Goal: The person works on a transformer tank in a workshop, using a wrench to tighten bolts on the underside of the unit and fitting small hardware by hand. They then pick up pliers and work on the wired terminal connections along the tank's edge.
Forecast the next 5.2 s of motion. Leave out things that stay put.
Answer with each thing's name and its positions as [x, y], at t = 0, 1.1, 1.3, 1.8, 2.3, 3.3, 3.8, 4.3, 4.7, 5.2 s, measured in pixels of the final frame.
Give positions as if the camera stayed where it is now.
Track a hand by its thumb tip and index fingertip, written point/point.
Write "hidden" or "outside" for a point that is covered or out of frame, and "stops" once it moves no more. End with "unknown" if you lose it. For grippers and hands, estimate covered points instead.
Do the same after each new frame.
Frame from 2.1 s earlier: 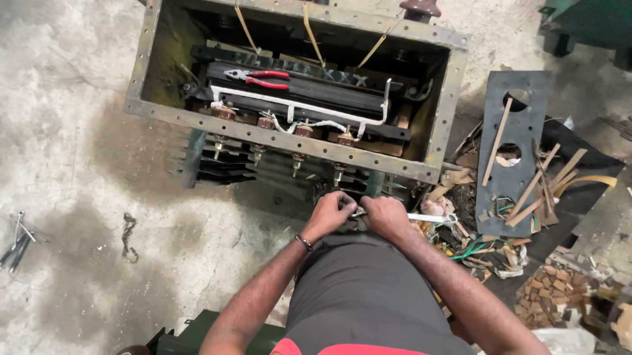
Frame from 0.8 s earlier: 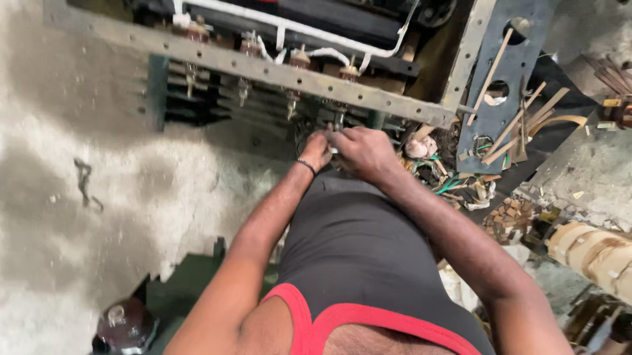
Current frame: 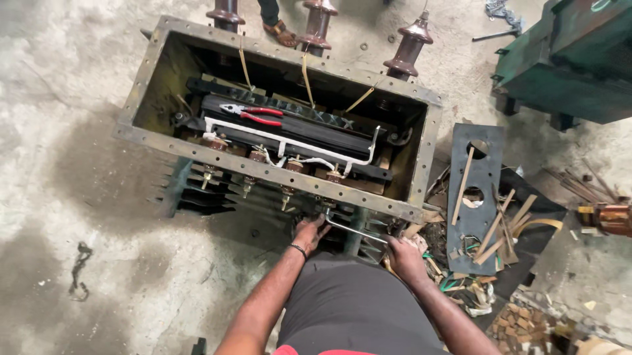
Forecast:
silver offset ring wrench: [358, 233] [350, 227] [355, 232] [348, 230] [325, 229] [338, 226] [360, 230] [354, 233] [346, 241] hidden
left hand: [325, 209]/[326, 209] [323, 207]/[325, 207] [326, 209]/[326, 209] [319, 206]/[326, 210] [328, 209]/[331, 208] [321, 203]/[328, 206] [325, 206]/[327, 210] [330, 213]/[326, 219] [322, 207]/[311, 202] [319, 214]/[309, 210]
right hand: [385, 247]/[383, 234] [367, 243]/[365, 231] [385, 248]/[382, 236] [363, 246]/[362, 235] [321, 230]/[326, 222] [346, 242]/[355, 237] [387, 242]/[388, 235] [379, 244]/[384, 241] [363, 248]/[367, 232] [359, 240]/[359, 221]

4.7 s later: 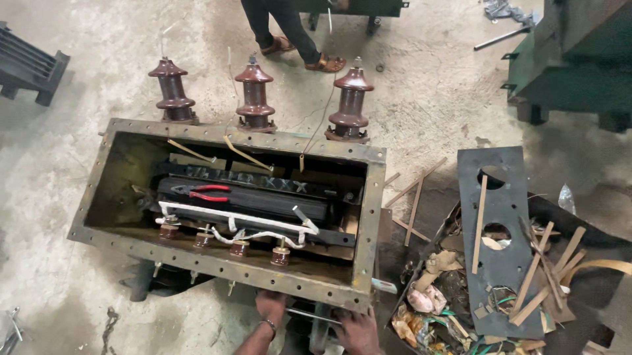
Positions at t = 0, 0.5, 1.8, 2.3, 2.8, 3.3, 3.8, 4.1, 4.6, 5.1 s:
left hand: [288, 276]/[279, 271] [286, 284]/[278, 278] [285, 289]/[291, 287] [288, 286]/[290, 283] [289, 288]/[293, 286] [283, 281]/[289, 283] [286, 284]/[287, 284] [284, 285]/[290, 287] [285, 281]/[287, 286] [288, 288]/[291, 287]
right hand: [333, 325]/[337, 304] [328, 315]/[326, 293] [320, 347]/[321, 332] [349, 333]/[343, 316] [353, 326]/[347, 315] [320, 334]/[329, 325] [341, 316]/[343, 317] [344, 329]/[343, 320] [350, 321]/[351, 314] [351, 328]/[351, 325]

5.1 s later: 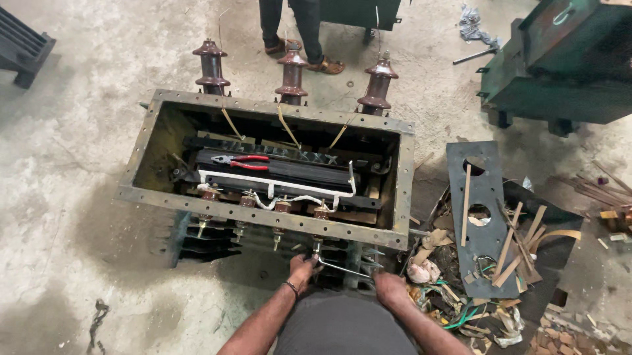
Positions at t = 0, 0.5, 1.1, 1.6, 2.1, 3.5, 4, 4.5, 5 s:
silver offset ring wrench: [347, 270] [332, 264] [322, 260] [350, 263] [352, 263] [349, 268] [320, 255] [353, 262] [342, 267]
right hand: [378, 280]/[376, 279] [341, 284]/[338, 270] [327, 279]/[329, 270] [384, 277]/[383, 276] [386, 277]/[389, 270] [378, 279]/[381, 273] [318, 277]/[318, 270] [380, 269]/[384, 266] [362, 289]/[355, 272]

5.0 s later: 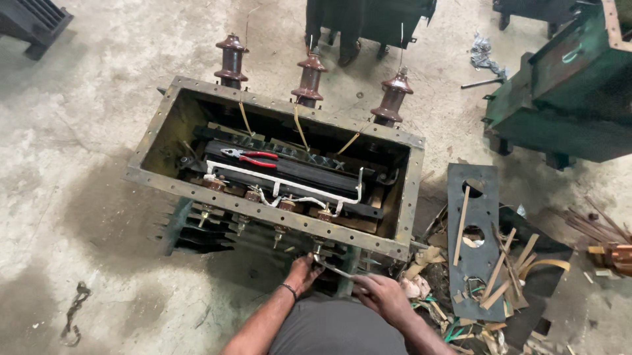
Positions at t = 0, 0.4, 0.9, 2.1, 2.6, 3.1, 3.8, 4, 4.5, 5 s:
silver offset ring wrench: [340, 272] [345, 272] [351, 271] [330, 277] [351, 278] [344, 281] [355, 277] [355, 276] [344, 282] [347, 276]
left hand: [313, 245]/[320, 246] [324, 249]/[332, 246] [319, 245]/[321, 247] [318, 255]/[322, 254] stops
right hand: [359, 296]/[353, 278] [287, 271]/[292, 262] [378, 284]/[379, 275] [333, 297]/[326, 283] [379, 289]/[382, 284] [358, 302]/[354, 286] [384, 285]/[380, 276] [381, 282]/[385, 278] [364, 305]/[360, 289] [360, 283]/[362, 278]

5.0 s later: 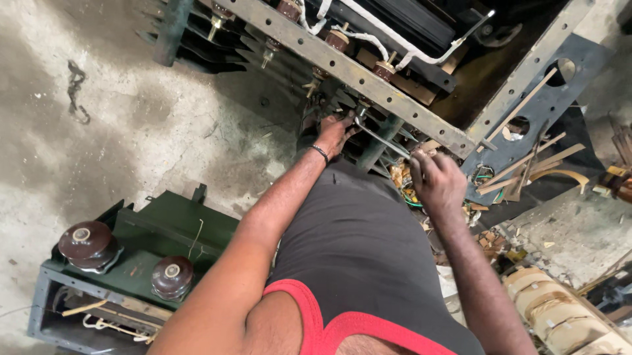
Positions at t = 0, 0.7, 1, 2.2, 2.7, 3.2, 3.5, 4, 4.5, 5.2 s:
silver offset ring wrench: [385, 142] [384, 153] [373, 148] [378, 153] [387, 144] [386, 141] [379, 152] [371, 140] [382, 147] [383, 155]
right hand: [403, 157]/[408, 153] [407, 179]/[410, 167] [378, 177]/[382, 167] [398, 183]/[400, 177] [407, 159]/[407, 154] [415, 155]/[414, 153] [404, 175]/[406, 168] [371, 163]/[375, 159] [401, 171]/[413, 163] [395, 180]/[402, 170]

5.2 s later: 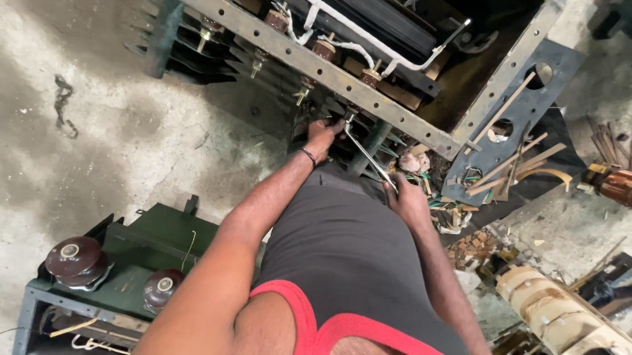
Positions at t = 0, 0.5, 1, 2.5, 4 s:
silver offset ring wrench: [371, 159] [361, 147] [372, 148] [367, 156] [359, 147]
right hand: [384, 183]/[391, 173] [373, 166]/[380, 161] [396, 163]/[404, 164] [390, 178]/[394, 181] [367, 161]/[375, 162]

